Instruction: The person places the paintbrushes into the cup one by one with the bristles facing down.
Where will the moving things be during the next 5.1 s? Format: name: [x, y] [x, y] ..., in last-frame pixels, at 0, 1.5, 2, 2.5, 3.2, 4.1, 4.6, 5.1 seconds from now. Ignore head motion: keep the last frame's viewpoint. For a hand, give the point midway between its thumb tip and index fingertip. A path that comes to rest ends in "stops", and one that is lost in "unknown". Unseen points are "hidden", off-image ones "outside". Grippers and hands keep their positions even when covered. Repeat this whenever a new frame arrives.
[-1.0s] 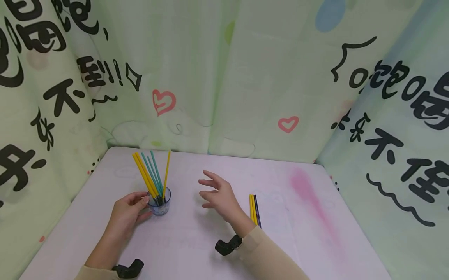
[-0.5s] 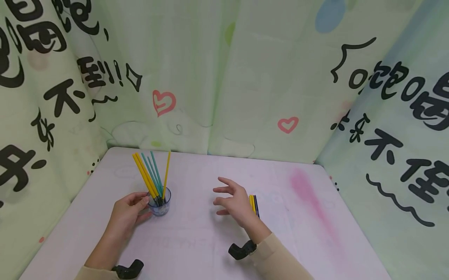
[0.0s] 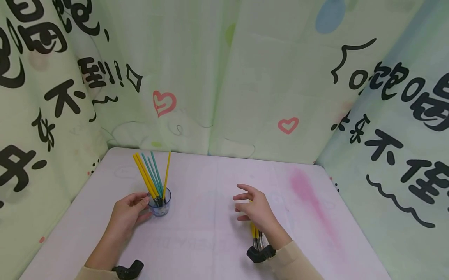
thin black paintbrush: [261, 233] [261, 233] [263, 220] [260, 219] [225, 204] [191, 189] [181, 174] [173, 179]
right hand: [241, 193] [265, 208] [265, 208] [260, 208] [230, 190] [201, 174] [194, 162] [183, 167]

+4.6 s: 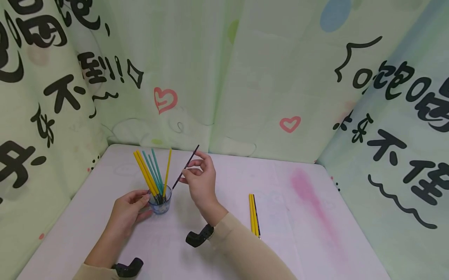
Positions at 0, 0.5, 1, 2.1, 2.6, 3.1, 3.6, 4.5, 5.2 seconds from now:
thin black paintbrush: [182, 173] [174, 177] [168, 180] stops
right hand: [195, 160] [184, 165] [181, 170] [212, 182] [226, 188] [244, 191] [259, 196] [262, 207] [262, 208]

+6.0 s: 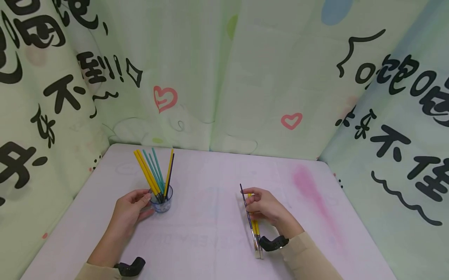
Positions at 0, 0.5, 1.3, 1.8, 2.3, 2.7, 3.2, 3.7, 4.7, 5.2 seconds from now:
thin dark blue paintbrush: [250, 219] [230, 213] [202, 200] [191, 185] [185, 173] [179, 177] [174, 180] stops
right hand: [249, 199] [232, 195] [212, 184] [203, 170] [200, 161] [192, 163] [184, 169] [184, 176] [202, 183] [214, 189]

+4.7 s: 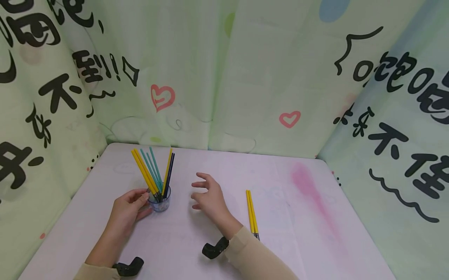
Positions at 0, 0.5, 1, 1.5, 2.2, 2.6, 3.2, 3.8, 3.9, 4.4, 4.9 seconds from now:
right hand: [201, 182] [212, 188] [228, 191] [243, 195] [261, 199] [259, 202] [257, 205] [257, 207] [257, 207] [256, 207] [249, 198]

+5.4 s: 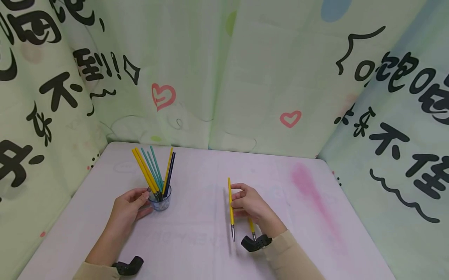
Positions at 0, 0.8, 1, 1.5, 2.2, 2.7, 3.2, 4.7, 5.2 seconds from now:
yellow paintbrush: [232, 213] [211, 189] [206, 182] [193, 177] [180, 170] [175, 178] stops
right hand: [235, 194] [222, 168] [218, 163] [207, 160] [195, 158] [186, 167] [185, 171] [224, 185] [240, 189]

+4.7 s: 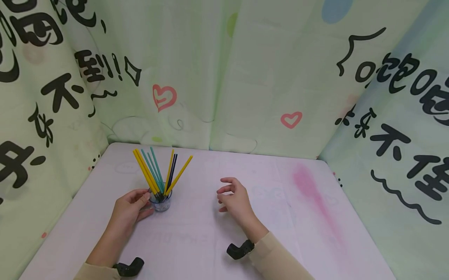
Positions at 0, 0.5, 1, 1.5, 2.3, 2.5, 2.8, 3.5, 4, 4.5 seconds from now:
yellow paintbrush: [252, 223] [252, 223] [252, 223] [252, 223] [252, 222] [247, 223] [235, 219] [206, 205] [192, 186] [184, 179]
right hand: [225, 186] [241, 190] [253, 194] [256, 200] [252, 203] [247, 202] [237, 195] [219, 181] [210, 170] [203, 166]

